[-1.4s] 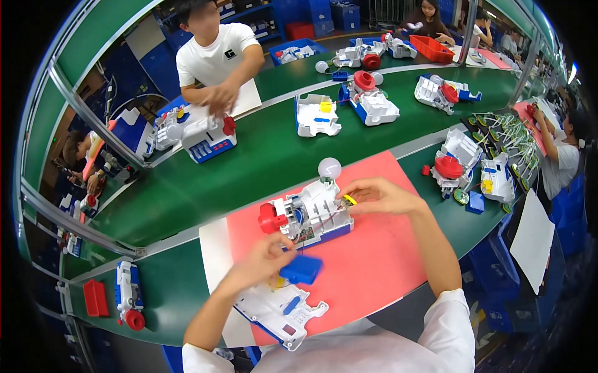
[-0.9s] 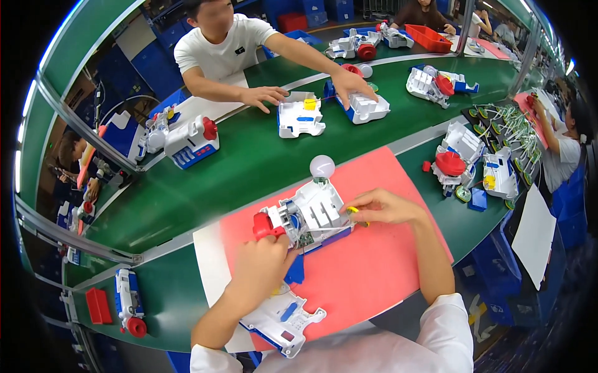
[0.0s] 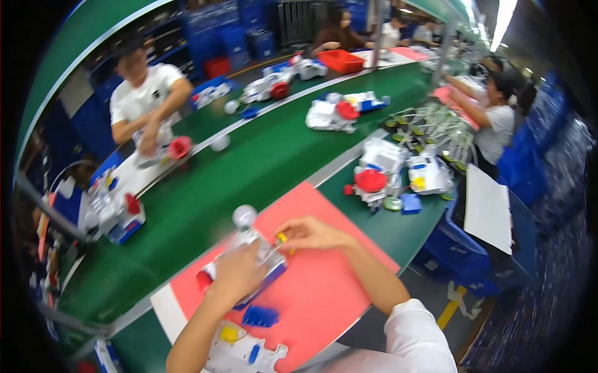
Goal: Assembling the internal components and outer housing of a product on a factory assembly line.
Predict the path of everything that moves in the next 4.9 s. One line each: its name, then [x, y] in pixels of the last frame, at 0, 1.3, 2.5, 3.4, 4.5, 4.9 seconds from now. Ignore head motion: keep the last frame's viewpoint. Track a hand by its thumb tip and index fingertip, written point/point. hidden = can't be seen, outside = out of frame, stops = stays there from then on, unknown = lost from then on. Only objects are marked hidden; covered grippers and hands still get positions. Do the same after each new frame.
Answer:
white and blue housing cover: [243, 352] [243, 352] [198, 316] [195, 322] [203, 316] [184, 263]
blue battery box: [261, 316] [261, 316] [241, 290] [242, 290] [248, 284] [248, 284]
left hand: [265, 268]/[254, 247] [285, 253]/[264, 241] [166, 303]/[164, 290] [251, 300]/[243, 296] [188, 335]/[185, 336] [155, 273]/[145, 264]
right hand: [286, 246]/[276, 234] [294, 249]/[282, 235] [268, 283]/[248, 277] [268, 281]/[248, 277] [257, 259]/[241, 242] [186, 246]/[175, 210]

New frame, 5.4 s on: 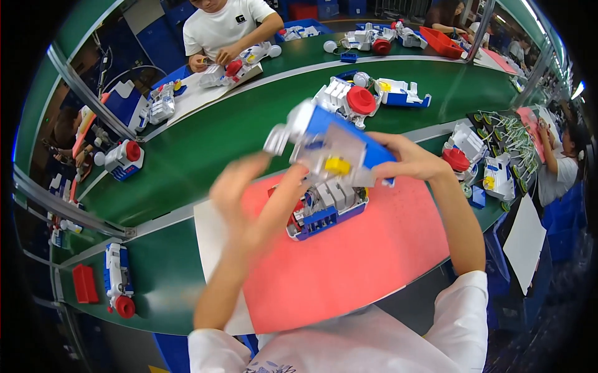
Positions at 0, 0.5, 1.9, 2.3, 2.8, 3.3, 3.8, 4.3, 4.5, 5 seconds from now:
white and blue toy chassis with red nozzle and bulb: [324, 203] [322, 201] [324, 198] [322, 202] [321, 212] [319, 211] [317, 209] [314, 212] [319, 205] [344, 229]
white and blue housing cover: [332, 147] [336, 111] [368, 123] [353, 130] [376, 160] [315, 193] [315, 196] [312, 198] [318, 198] [348, 234]
left hand: [292, 197]/[291, 175] [303, 246]/[296, 227] [308, 244]/[308, 230] [311, 240]/[307, 216] [344, 197]/[342, 196] [299, 176]/[301, 171] [297, 241]/[278, 199] [298, 241]/[289, 208] [274, 194]/[271, 189] [352, 263]/[329, 207]
right hand: [374, 171]/[356, 137] [377, 140]/[356, 123] [408, 146]/[394, 132] [399, 166]/[380, 136] [418, 213]/[395, 142] [358, 210]/[320, 171] [360, 222]/[321, 184] [347, 208]/[332, 160] [337, 185]/[356, 153] [356, 243]/[367, 197]

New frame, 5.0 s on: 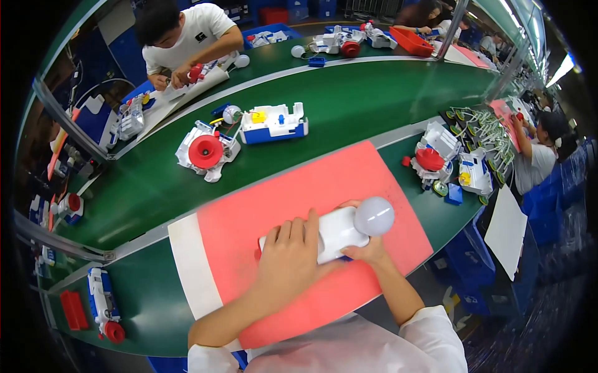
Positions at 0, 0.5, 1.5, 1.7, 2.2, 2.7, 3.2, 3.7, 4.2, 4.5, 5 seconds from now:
white and blue toy chassis with red nozzle and bulb: [322, 238] [276, 268] [105, 211] [112, 204] [93, 222] stops
white and blue housing cover: [327, 242] [275, 282] [107, 214] [114, 206] [96, 226] stops
yellow disc: hidden [294, 256] [119, 191] [125, 189] [105, 208] stops
open white and blue toy chassis: [199, 149] [199, 149] [199, 149] [199, 149] [182, 160] [319, 225] [307, 221] stops
white and blue housing cover: [274, 124] [274, 124] [233, 139] [237, 139] [243, 170] [286, 333] [222, 292] [233, 295] stops
blue battery box: [220, 110] [220, 110] [220, 110] [220, 110] [220, 110] [267, 167] [272, 169] [321, 143] [364, 312] [378, 272] [361, 227]
white light bulb: [232, 114] [232, 114] [232, 114] [232, 114] [232, 114] [232, 114] [232, 114] [232, 114] [232, 114] [232, 114] [359, 250]
red nozzle with motor assembly: [206, 152] [206, 152] [206, 152] [206, 152] [188, 176] [269, 240] [250, 229] [241, 237] [247, 222] [236, 224] [266, 206]
yellow disc: [216, 121] [216, 121] [216, 121] [216, 121] [216, 121] hidden hidden hidden [329, 284] [352, 234] [352, 234]
left hand: [333, 270]/[306, 217] [245, 263]/[232, 234] [125, 197]/[108, 188] [114, 189]/[96, 186] [179, 136]/[179, 150] [356, 210]/[339, 195] [190, 273]/[188, 262] [252, 250]/[238, 198] [263, 229]/[251, 194] [253, 226]/[239, 196] [285, 200]/[266, 168]
right hand: [335, 251]/[344, 204] [277, 318]/[322, 219] [251, 161]/[259, 137] [267, 160]/[274, 140] [287, 204]/[294, 191] [306, 368]/[341, 359] [280, 302]/[273, 287] [324, 164]/[329, 136] [349, 329]/[355, 310] [365, 274]/[373, 243] [353, 264]/[359, 235]

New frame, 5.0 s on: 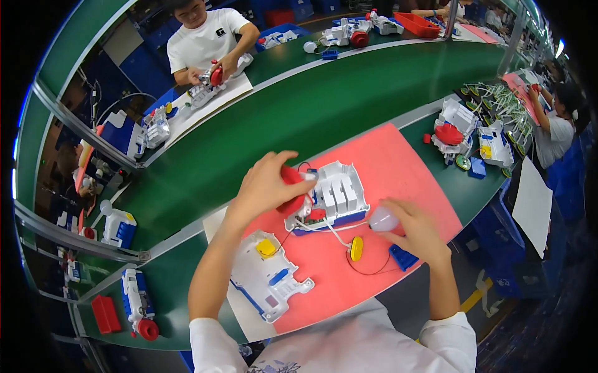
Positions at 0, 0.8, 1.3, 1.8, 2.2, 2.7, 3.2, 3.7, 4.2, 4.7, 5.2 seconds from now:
open white and blue toy chassis: [334, 198] [334, 198] [334, 198] [334, 198] [334, 198] [334, 198] [334, 198] [341, 215] [337, 219] [334, 215] [336, 225]
white light bulb: [383, 219] [374, 223] [367, 237] [276, 222] [329, 135] [366, 159] [367, 163] [363, 177] [351, 171] [359, 170] [359, 170]
red nozzle with motor assembly: [292, 190] [292, 188] [299, 185] [297, 185] [296, 186] [293, 253] [321, 271] [321, 271] [321, 271] [324, 271] [283, 222]
left hand: [309, 184]/[288, 157] [299, 193]/[280, 176] [238, 215]/[226, 198] [241, 272]/[239, 267] [314, 200]/[285, 167] [298, 276]/[297, 242] [335, 197]/[330, 175] [347, 200]/[344, 196] [341, 199]/[336, 189] [332, 296]/[331, 257] [294, 212]/[277, 205]
right hand: [380, 241]/[383, 211] [383, 213]/[382, 194] [370, 253]/[373, 225] [282, 230]/[276, 202] [320, 140]/[324, 128] [357, 166]/[359, 142] [363, 168]/[358, 156] [350, 174]/[362, 174] [337, 176]/[346, 158] [337, 280]/[339, 258] [330, 209]/[326, 207]

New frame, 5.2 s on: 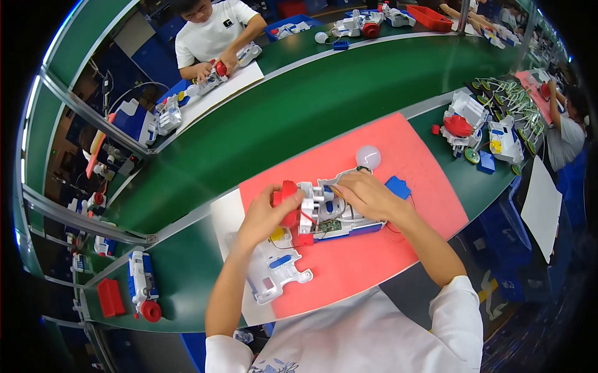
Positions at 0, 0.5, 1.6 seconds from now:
open white and blue toy chassis: [344, 211] [343, 204] [342, 192]
red nozzle with motor assembly: [292, 205] [294, 198] [289, 193]
left hand: [302, 195]/[286, 189] [299, 174]/[287, 188] [304, 223]/[284, 168]
right hand: [338, 195]/[334, 192] [315, 224]/[321, 176] [306, 232]/[317, 218]

